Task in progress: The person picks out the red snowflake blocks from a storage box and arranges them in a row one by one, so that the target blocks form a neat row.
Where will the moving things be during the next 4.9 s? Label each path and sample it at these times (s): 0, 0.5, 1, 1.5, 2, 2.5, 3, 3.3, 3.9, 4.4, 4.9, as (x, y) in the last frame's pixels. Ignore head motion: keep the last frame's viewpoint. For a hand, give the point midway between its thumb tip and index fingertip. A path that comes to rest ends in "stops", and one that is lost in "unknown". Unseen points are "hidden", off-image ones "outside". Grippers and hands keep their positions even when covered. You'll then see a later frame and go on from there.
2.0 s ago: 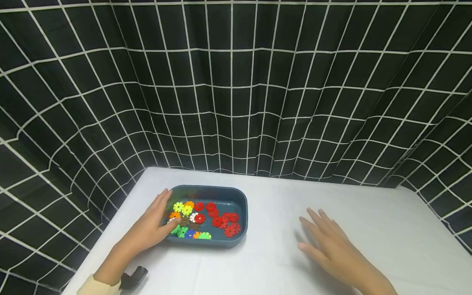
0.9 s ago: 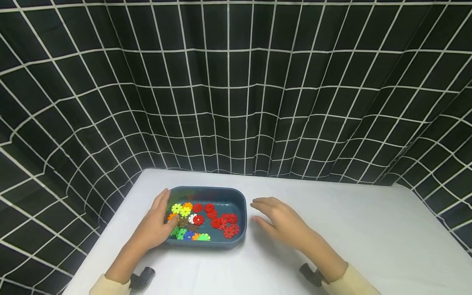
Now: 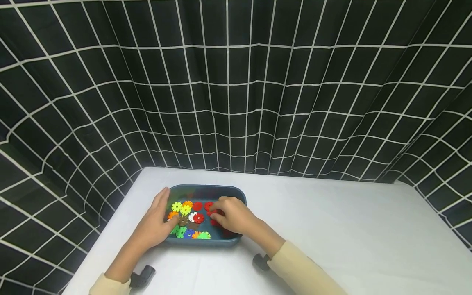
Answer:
red snowflake block: (198, 218) (198, 218) (199, 219) (199, 216) (202, 214) (204, 210) (207, 204) (213, 202) (236, 193) (252, 193) (251, 202)
right hand: (215, 215) (204, 216) (204, 220) (206, 215) (207, 210) (209, 205) (213, 202) (221, 200) (245, 191) (260, 191) (259, 200)

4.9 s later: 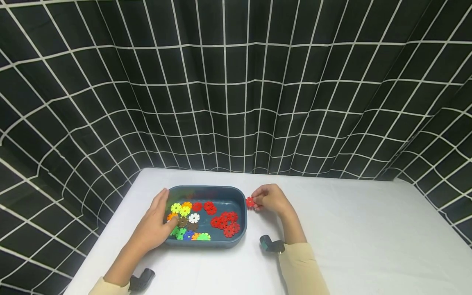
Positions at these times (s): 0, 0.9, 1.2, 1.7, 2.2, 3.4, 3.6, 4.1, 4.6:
red snowflake block: (197, 207) (197, 207) (197, 207) (197, 207) (197, 207) (200, 207) (207, 215) (208, 221) (208, 221)
right hand: (259, 200) (259, 204) (259, 204) (259, 198) (238, 185) (205, 219) (210, 217) (216, 212) (219, 217)

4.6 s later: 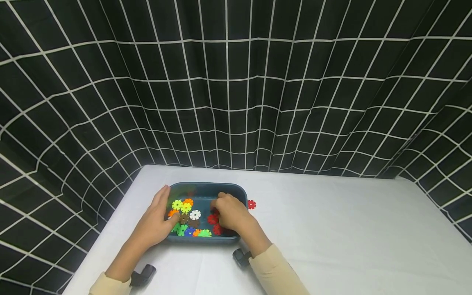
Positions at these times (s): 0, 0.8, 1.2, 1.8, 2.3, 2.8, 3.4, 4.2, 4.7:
red snowflake block: (215, 211) (219, 207) (226, 201) (238, 194) (250, 191) (259, 198) (262, 203) stops
right hand: (220, 214) (225, 207) (232, 200) (245, 192) (258, 188) (267, 195) (269, 201) (271, 198) (237, 194)

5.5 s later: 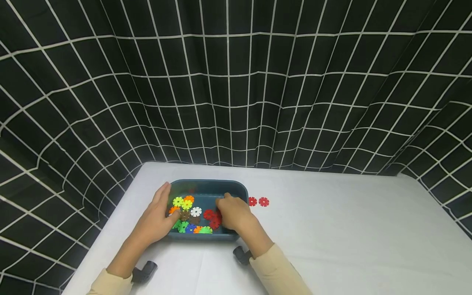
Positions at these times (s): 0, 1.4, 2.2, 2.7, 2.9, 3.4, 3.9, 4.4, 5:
red snowflake block: hidden (214, 210) (215, 209) (221, 204) (226, 201) (238, 193) (258, 192) (270, 195) (273, 199)
right hand: (224, 214) (219, 213) (219, 211) (225, 205) (230, 200) (245, 192) (267, 190) (280, 193) (282, 197)

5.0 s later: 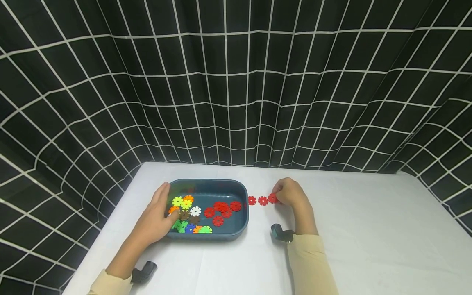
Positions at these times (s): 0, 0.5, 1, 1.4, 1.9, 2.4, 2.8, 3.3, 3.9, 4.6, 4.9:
red snowflake block: hidden hidden hidden hidden hidden hidden hidden (215, 208) (220, 202) (227, 200) (235, 193)
right hand: (281, 196) (280, 197) (280, 200) (282, 195) (243, 182) (219, 214) (220, 209) (218, 207) (219, 203) (228, 198) (238, 190)

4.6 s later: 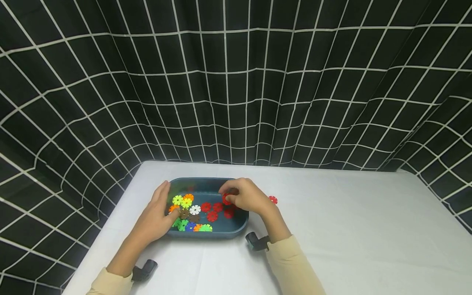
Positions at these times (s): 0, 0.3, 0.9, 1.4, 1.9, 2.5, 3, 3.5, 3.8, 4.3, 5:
red snowflake block: (227, 198) (235, 192) (265, 187) (281, 196) (283, 199) stops
right hand: (228, 197) (238, 189) (271, 185) (288, 194) (290, 198) (291, 196) (281, 185) (271, 181) (287, 196) (287, 201) (264, 181)

